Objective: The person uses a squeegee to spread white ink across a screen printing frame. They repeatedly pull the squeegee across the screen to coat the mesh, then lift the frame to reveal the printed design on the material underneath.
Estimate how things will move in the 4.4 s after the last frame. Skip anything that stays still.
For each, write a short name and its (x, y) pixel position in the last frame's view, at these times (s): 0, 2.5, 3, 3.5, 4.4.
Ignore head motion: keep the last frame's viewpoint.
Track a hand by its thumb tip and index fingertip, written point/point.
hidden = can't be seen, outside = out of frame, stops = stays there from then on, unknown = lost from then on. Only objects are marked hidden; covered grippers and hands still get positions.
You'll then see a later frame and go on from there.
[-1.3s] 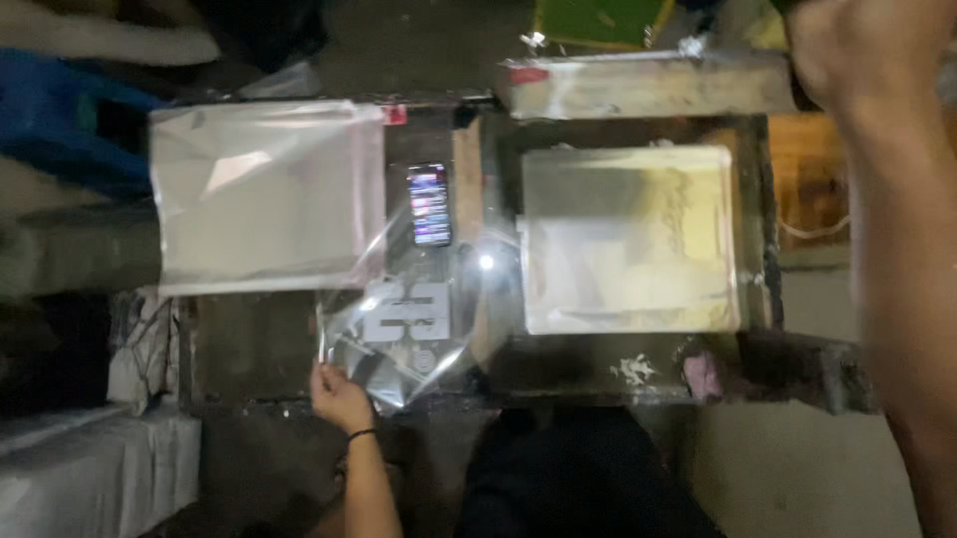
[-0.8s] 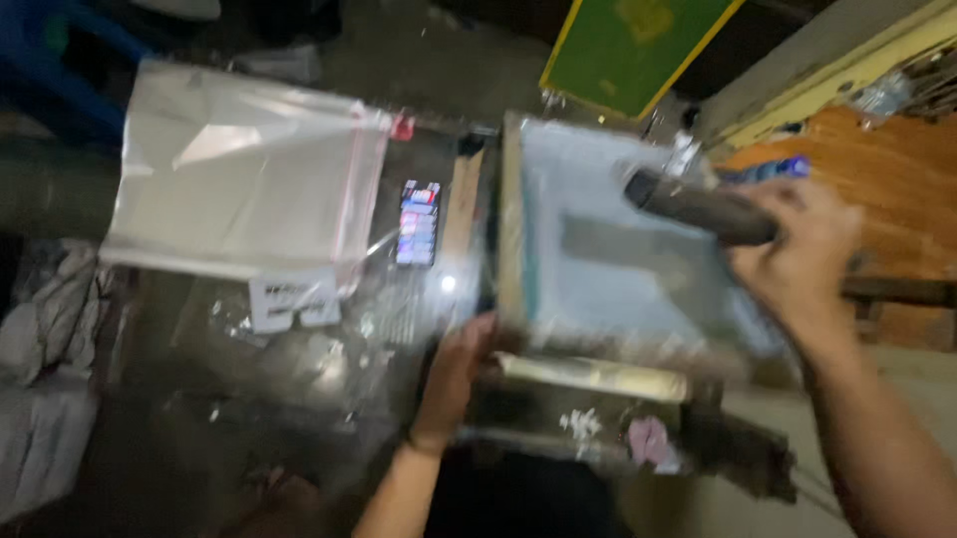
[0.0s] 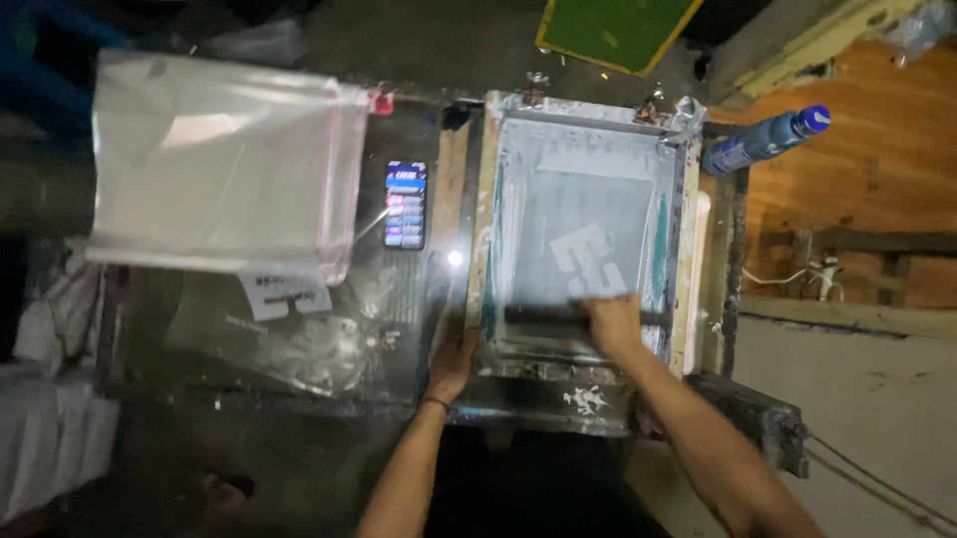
dark squeegee: (583, 315) (792, 6) (795, 33) (799, 64) (587, 130)
wooden screen printing frame: (586, 239) (651, 101) (645, 117) (638, 136) (586, 228)
clear plastic bag: hidden (589, 261) (549, 259) (321, 296) (305, 291)
left hand: (480, 331)/(476, 336) (518, 320)/(510, 325) (445, 308)/(460, 297) (222, 387)/(218, 371) (466, 339)/(465, 360)
right hand: (588, 327)/(582, 314) outside unknown

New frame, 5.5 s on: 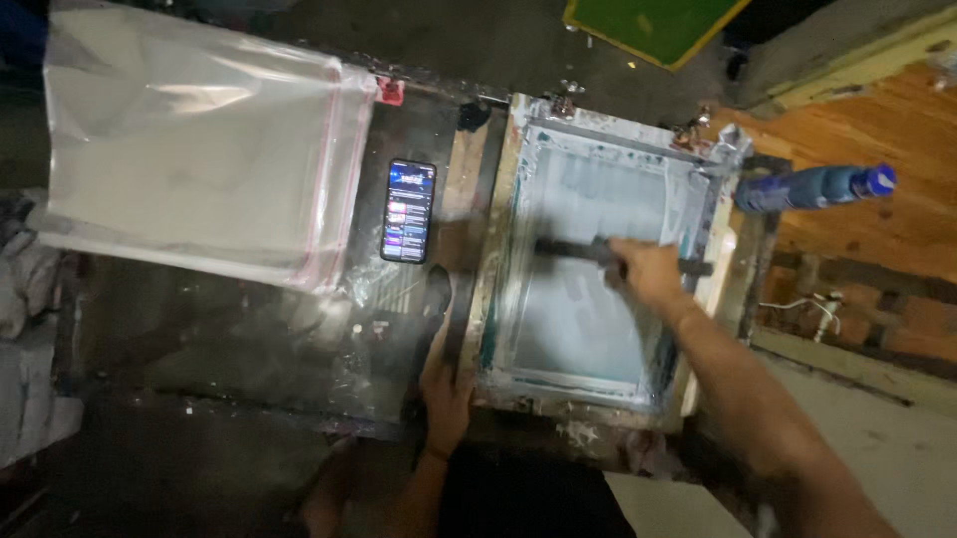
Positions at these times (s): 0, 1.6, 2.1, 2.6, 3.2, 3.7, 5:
dark squeegee: (622, 257) hidden hidden (836, 318) (632, 206) (590, 379) (746, 369)
wooden screen printing frame: (606, 265) hidden hidden (667, 258) (595, 276) (595, 276) (719, 335)
clear plastic bag: hidden (447, 278) (222, 305) (209, 312) stops
left hand: (470, 365)/(465, 334) (334, 342)/(344, 310) (225, 438)/(201, 412) (437, 414)/(453, 380) (464, 382)/(467, 398) (461, 378)/(467, 398) (552, 405)/(524, 396)

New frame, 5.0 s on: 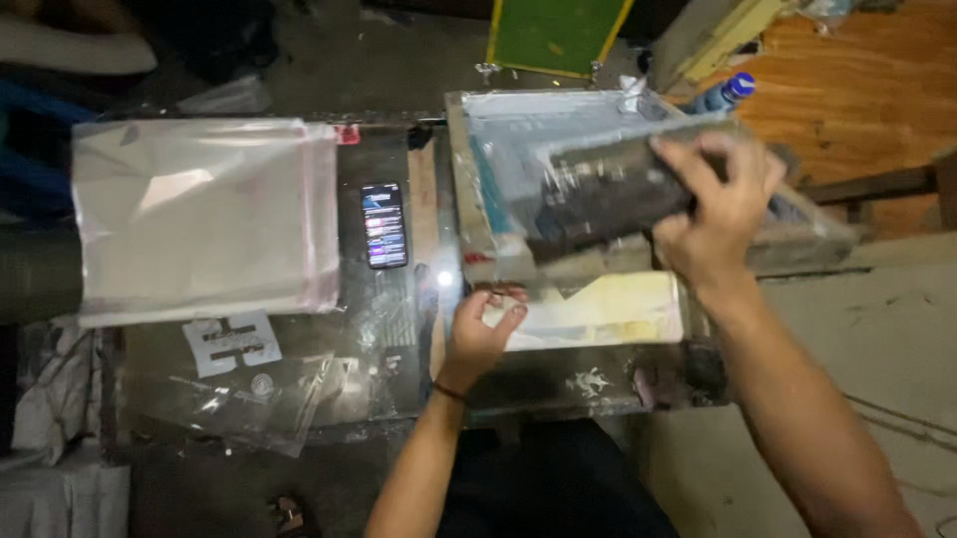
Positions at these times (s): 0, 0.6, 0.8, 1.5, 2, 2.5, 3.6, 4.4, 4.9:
dark squeegee: (636, 191) outside outside outside (664, 139) (572, 166) (570, 201) (649, 177) outside
wooden screen printing frame: (613, 179) (643, 51) (613, 55) (633, 75) (587, 163) (561, 232) (561, 232) (595, 169) (613, 42)
clear plastic bag: (583, 306) (591, 243) (536, 276) (413, 295) (294, 339) (294, 339) hidden hidden hidden
clear plastic bag: hidden hidden (584, 272) (584, 272) (584, 272) (584, 272) (584, 272) (584, 272) (582, 240)
left hand: (533, 315)/(509, 316) (511, 317)/(505, 314) (468, 345)/(467, 333) (346, 354)/(334, 323) (393, 342)/(396, 329) (468, 337)/(472, 361) (460, 328)/(472, 348) (517, 313)/(502, 311) (544, 301)/(545, 286)
right hand: (672, 204)/(662, 157) outside outside outside (686, 170)/(671, 111) (560, 184)/(560, 175) (570, 218)/(555, 205) (660, 177)/(675, 145) outside

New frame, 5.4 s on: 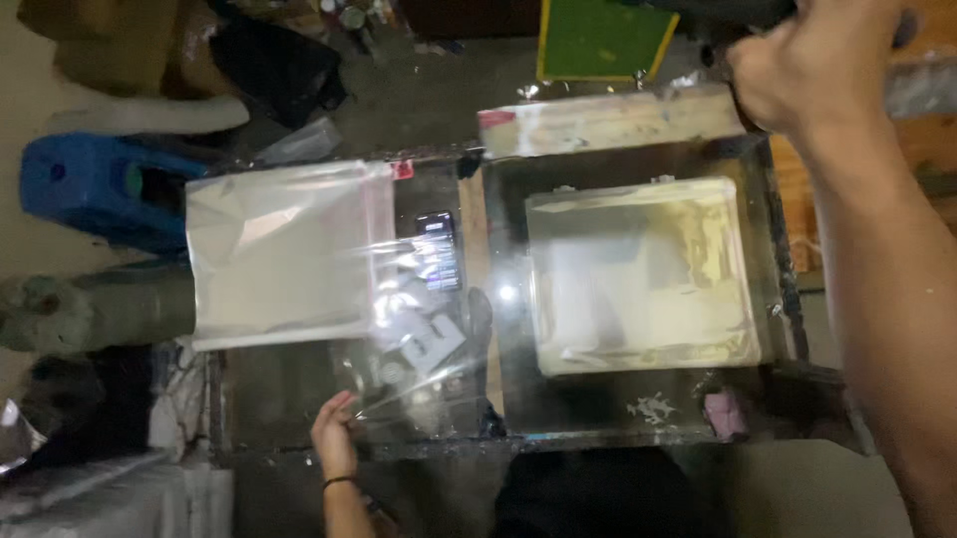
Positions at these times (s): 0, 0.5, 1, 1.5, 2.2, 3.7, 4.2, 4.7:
dark squeegee: (729, 65) (732, 165) (623, 178) (578, 162) (638, 354) (618, 255) (633, 299) (679, 161)
wooden screen printing frame: (629, 144) (617, 189) (605, 257) (605, 257) (605, 257) (605, 257) (611, 256) (599, 202)
clear plastic bag: (419, 332) (327, 363) stops
left hand: (347, 415)/(347, 394) (422, 390)/(410, 365) (510, 368)/(515, 393) (511, 369)/(517, 389) (511, 368)/(511, 364) (506, 360)/(513, 384) (506, 377)/(514, 368) outside

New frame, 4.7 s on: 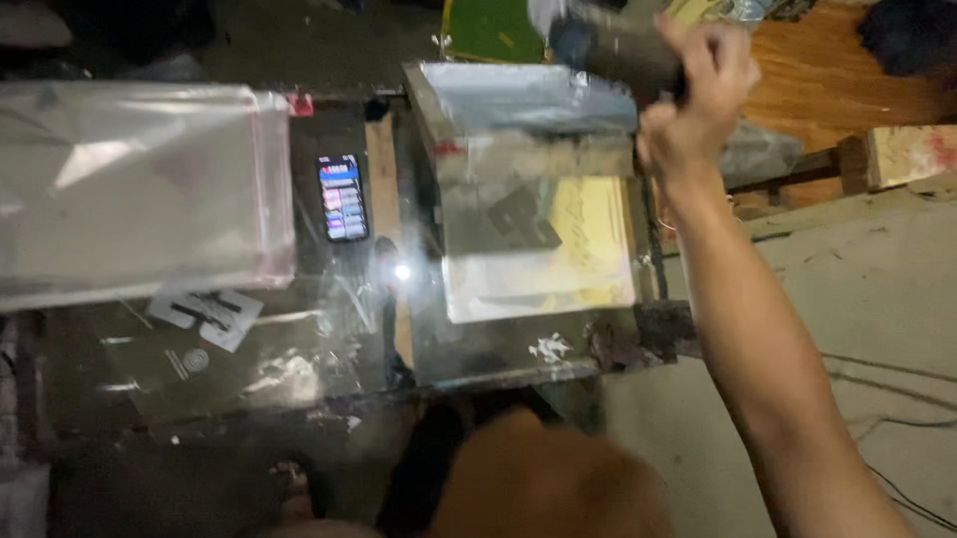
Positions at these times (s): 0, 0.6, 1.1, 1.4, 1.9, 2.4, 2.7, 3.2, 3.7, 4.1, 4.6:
dark squeegee: (636, 54) outside outside outside (673, 37) (638, 101) (588, 159) (540, 174) (551, 291) (542, 167) (568, 272)
wooden screen printing frame: (546, 120) (606, 56) (569, 53) (535, 31) (545, 80) (555, 134) (538, 206) (525, 201) (525, 201) (525, 201) (537, 201)
clear plastic bag: (538, 239) (538, 239) (589, 181) (619, 154) (356, 279) (230, 283) (230, 283) (230, 283) hidden hidden hidden
left hand: (623, 508)/(619, 506) (202, 456)/(188, 423) (494, 283)/(492, 284) (514, 276)/(517, 270) (264, 379)/(267, 366) (365, 310)/(378, 289) (443, 309)/(428, 311) (443, 309)/(448, 331) (436, 304)/(438, 309) (444, 317)/(442, 335) (430, 317)/(446, 311)
right hand: (659, 118)/(665, 39) outside outside outside unknown

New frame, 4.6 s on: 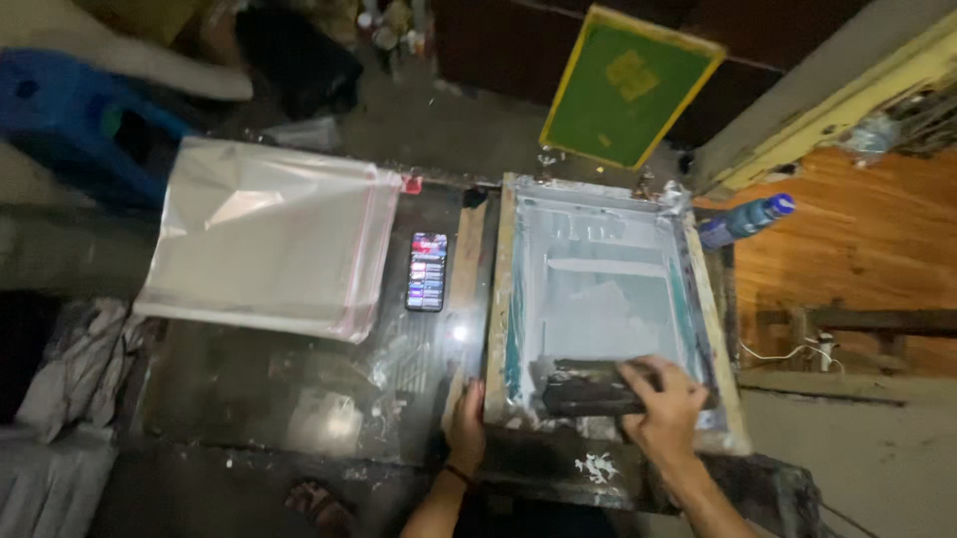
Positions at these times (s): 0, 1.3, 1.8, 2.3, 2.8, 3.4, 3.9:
dark squeegee: (625, 389) hidden (730, 214) (616, 266) (592, 360) (602, 300) (607, 362)
wooden screen printing frame: (606, 306) (662, 174) (633, 242) (588, 306) (588, 306) (588, 306) (597, 306)
clear plastic bag: hidden (355, 324) (285, 341) stops
left hand: (477, 398)/(494, 394) (273, 411)/(272, 384) (360, 418)/(337, 393) (482, 391)/(488, 413) (479, 404)/(490, 394) (477, 378)/(473, 363) (475, 394)/(479, 393)
right hand: (634, 421)/(624, 370) (816, 147)/(845, 135) (751, 274)/(747, 201) (613, 278)/(605, 268) (593, 366)/(583, 365) (592, 321)/(589, 299) (602, 375)/(595, 356)

